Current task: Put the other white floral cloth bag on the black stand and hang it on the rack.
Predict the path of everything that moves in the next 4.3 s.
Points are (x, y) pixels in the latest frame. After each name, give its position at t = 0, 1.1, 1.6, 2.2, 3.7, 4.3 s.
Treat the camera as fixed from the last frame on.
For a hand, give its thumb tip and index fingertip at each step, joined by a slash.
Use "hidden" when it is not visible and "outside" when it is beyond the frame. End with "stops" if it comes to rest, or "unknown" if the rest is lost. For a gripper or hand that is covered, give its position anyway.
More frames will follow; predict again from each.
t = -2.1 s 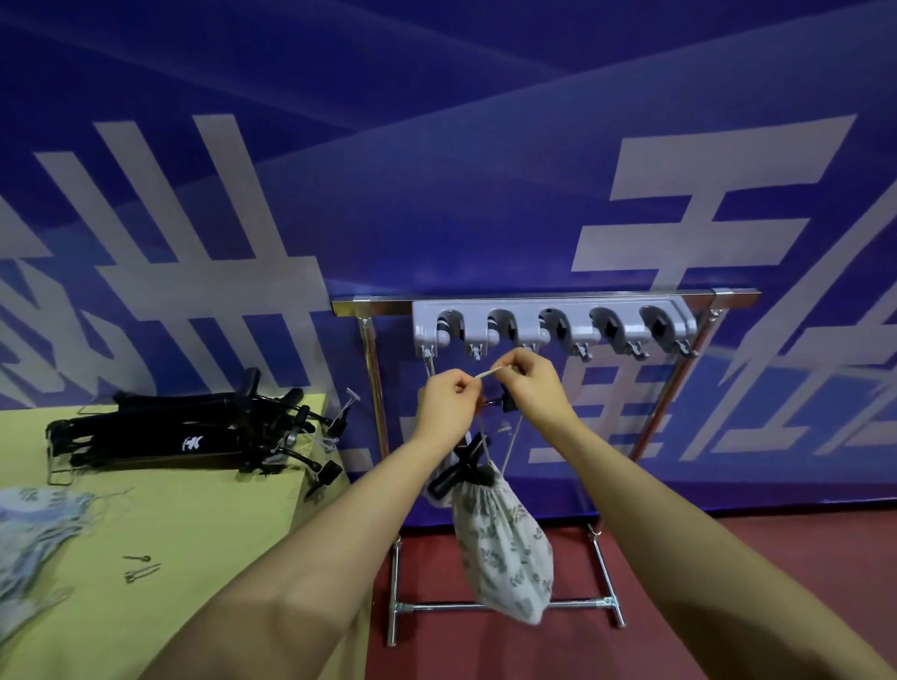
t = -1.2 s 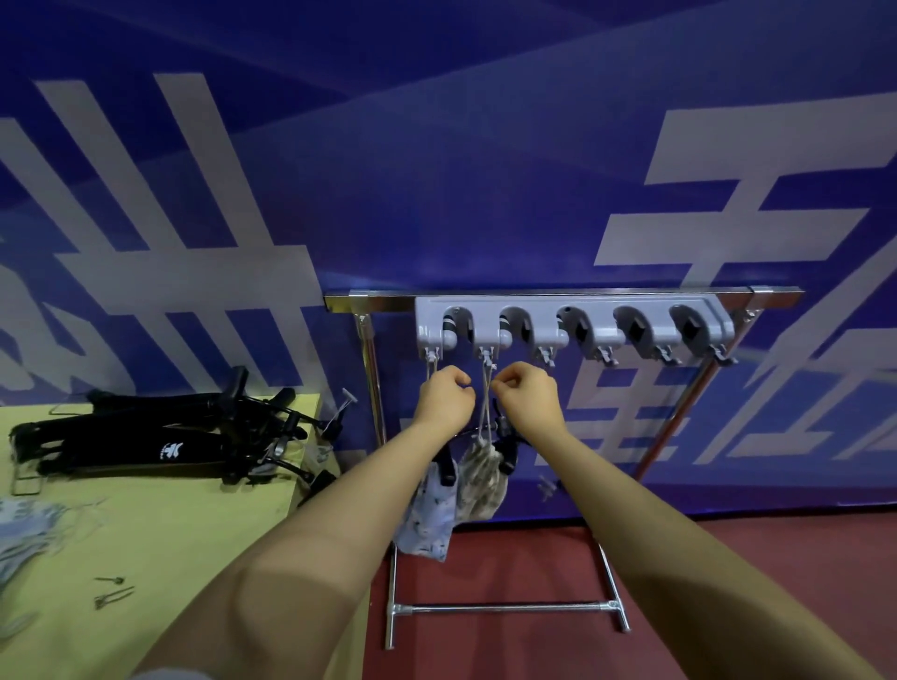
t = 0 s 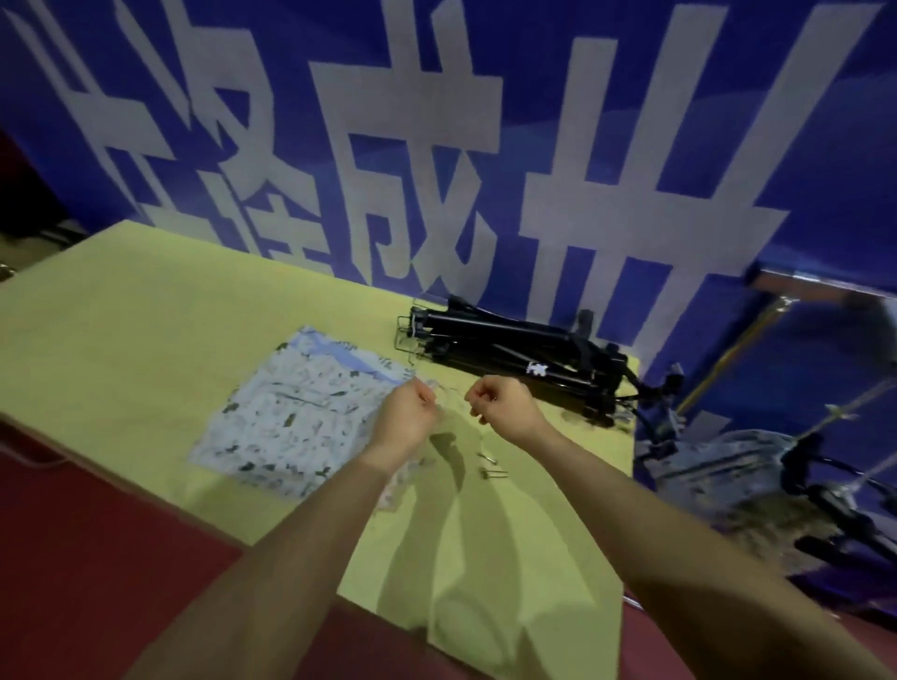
white patterned cloth bag: (294, 421) (397, 463) (427, 433) (453, 423) (456, 428) (459, 418)
small metal inflation needle: (488, 457) (488, 457) (488, 457) (488, 457) (476, 378) hidden
left hand: (433, 403)/(438, 403) (355, 357)/(368, 353) (377, 336)/(368, 316) (370, 383)/(406, 348) (430, 370)/(447, 314) (421, 349)/(427, 308)
right hand: (477, 396)/(470, 404) (407, 368)/(405, 359) (401, 373)/(407, 383) (460, 338)/(459, 343) (456, 376)/(461, 376) (487, 340)/(487, 326)

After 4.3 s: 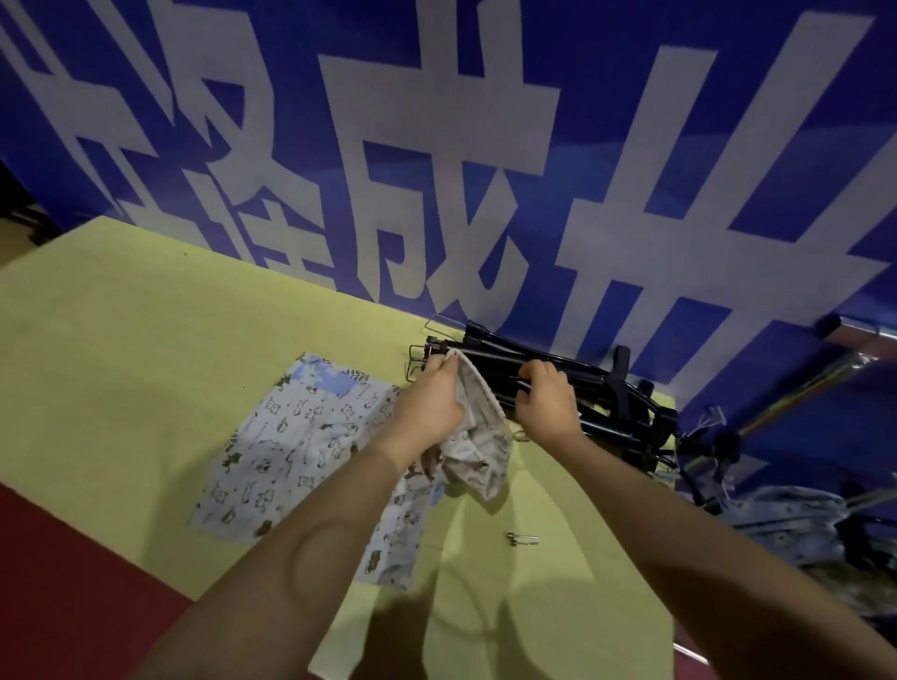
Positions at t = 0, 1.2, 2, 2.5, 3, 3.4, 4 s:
white patterned cloth bag: (469, 442) (476, 433) (457, 424) (442, 446) (466, 448) (467, 458) (452, 451)
black hand pump: (533, 372) (554, 326) (567, 385) (560, 427) (539, 414) (526, 362) (479, 318)
left hand: (449, 402)/(454, 351) (453, 381)/(455, 354) (450, 397)/(437, 331) (415, 409)/(414, 335) (435, 420)/(462, 352) (466, 398)/(445, 376) (452, 381)/(421, 380)
right hand: (521, 388)/(520, 369) (555, 338)/(556, 311) (569, 410)/(575, 376) (570, 445)/(554, 396) (526, 412)/(512, 382) (503, 399)/(501, 372) (508, 404)/(508, 421)

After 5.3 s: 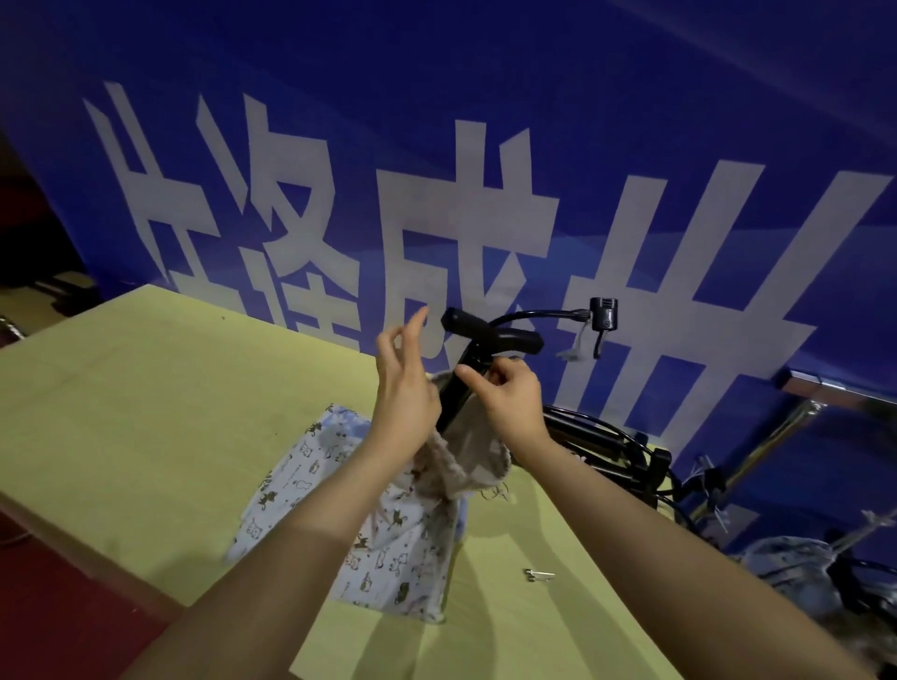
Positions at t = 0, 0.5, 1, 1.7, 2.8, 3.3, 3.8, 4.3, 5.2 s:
white patterned cloth bag: (442, 470) (427, 477) (453, 451) (501, 439) (557, 430) outside outside outside outside
black hand pump: (465, 379) (442, 381) (471, 354) (538, 343) (585, 238) outside outside outside outside
left hand: (424, 376)/(428, 308) (442, 358)/(439, 336) (470, 326)/(463, 308) (530, 347)/(523, 327) (609, 276)/(561, 263) outside/(855, 383) outside outside outside
right hand: (458, 364)/(478, 383) (477, 406)/(465, 393) (535, 294)/(516, 287) (594, 254)/(587, 222) (599, 153)/(643, 197) outside outside outside outside

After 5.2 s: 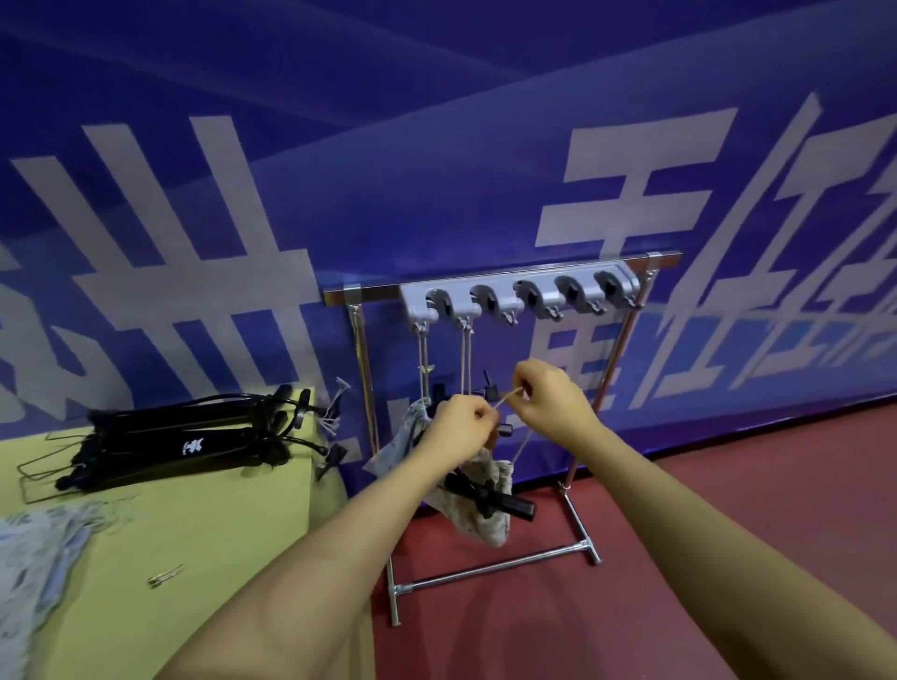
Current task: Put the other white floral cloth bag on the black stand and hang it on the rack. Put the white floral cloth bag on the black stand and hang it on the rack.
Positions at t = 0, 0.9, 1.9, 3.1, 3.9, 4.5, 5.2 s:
white patterned cloth bag: (474, 505) (510, 461) stops
black hand pump: (484, 495) (522, 416) (494, 416) stops
white animal-print cloth bag: (21, 582) (21, 582) (21, 582) outside outside (74, 584) (82, 585)
left hand: (490, 412)/(495, 436) (502, 324)/(512, 336) (410, 358)/(418, 353) (44, 551)/(34, 555) outside outside/(6, 445) (52, 558)/(64, 484)
right hand: (511, 391)/(525, 395) (518, 315)/(522, 323) (444, 355)/(449, 364) (82, 515)/(66, 513) (40, 482)/(40, 489) (67, 439)/(73, 439) (165, 558)/(164, 553)

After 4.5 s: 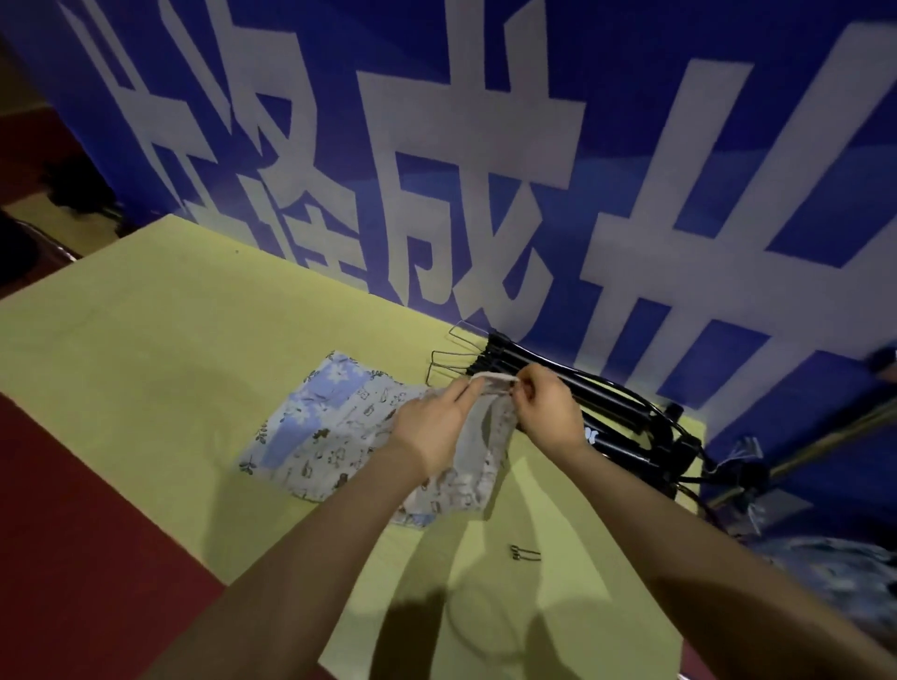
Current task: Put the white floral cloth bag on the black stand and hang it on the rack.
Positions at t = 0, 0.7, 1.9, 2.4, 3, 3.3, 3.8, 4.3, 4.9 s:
white animal-print cloth bag: (406, 449) (390, 456) (357, 439) (418, 423) (427, 425) (418, 429) (371, 431) (399, 481) (374, 494)
black hand pump with white logo: (589, 437) (589, 437) (589, 437) (568, 430) (575, 414) (594, 397) (604, 442) (569, 435) (555, 447)
left hand: (437, 429)/(479, 365) (462, 483)/(492, 420) (433, 375)/(446, 305) (442, 382)/(457, 350) (443, 375)/(459, 368) (453, 376)/(464, 342) (432, 364)/(438, 305) (454, 409)/(474, 354) (435, 419)/(478, 357)
right hand: (514, 381)/(515, 381) (528, 540)/(524, 530) (448, 375)/(461, 373) (537, 431)/(547, 391) (547, 408)/(565, 378) (576, 403)/(588, 365) (577, 433)/(576, 388) (547, 440)/(552, 393) (508, 430)/(497, 392)

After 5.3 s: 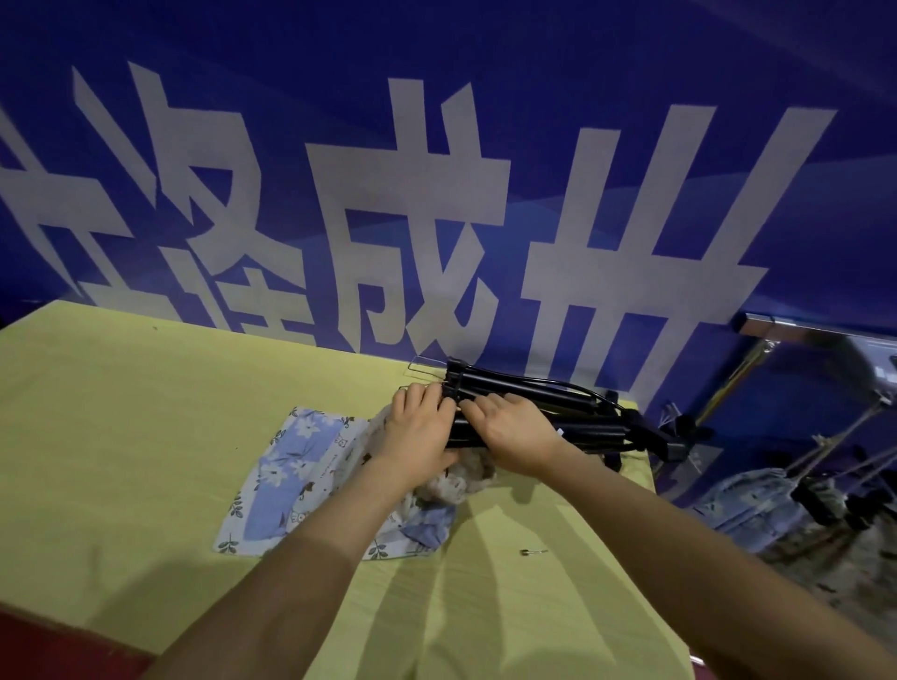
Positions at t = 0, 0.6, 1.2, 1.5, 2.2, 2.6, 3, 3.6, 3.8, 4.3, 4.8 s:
white animal-print cloth bag: (442, 480) (420, 472) (431, 456) (433, 463) (404, 467) (390, 475) (404, 462) (412, 455) (421, 459) (424, 452) (427, 433)
black hand pump with white logo: (526, 432) (474, 345) (466, 334) (473, 349) (432, 358) (434, 375) (435, 369) (417, 362) (417, 366) (431, 350) (420, 323)
left hand: (457, 439)/(449, 399) (433, 400)/(405, 390) (426, 393)/(402, 384) (433, 427)/(415, 366) (388, 349)/(376, 280) (400, 376)/(422, 321) (400, 364)/(429, 314) (427, 331)/(406, 321) (421, 328)/(407, 321) (441, 324)/(444, 299) (421, 323)/(423, 306)
right hand: (496, 457)/(478, 418) (450, 428)/(457, 386) (446, 369)/(442, 360) (444, 358)/(447, 360) (425, 399)/(437, 380) (429, 424)/(436, 395) (464, 401)/(459, 381) (468, 378)/(466, 388) (485, 350)/(480, 370) (505, 324)/(493, 344) (499, 374)/(496, 353)

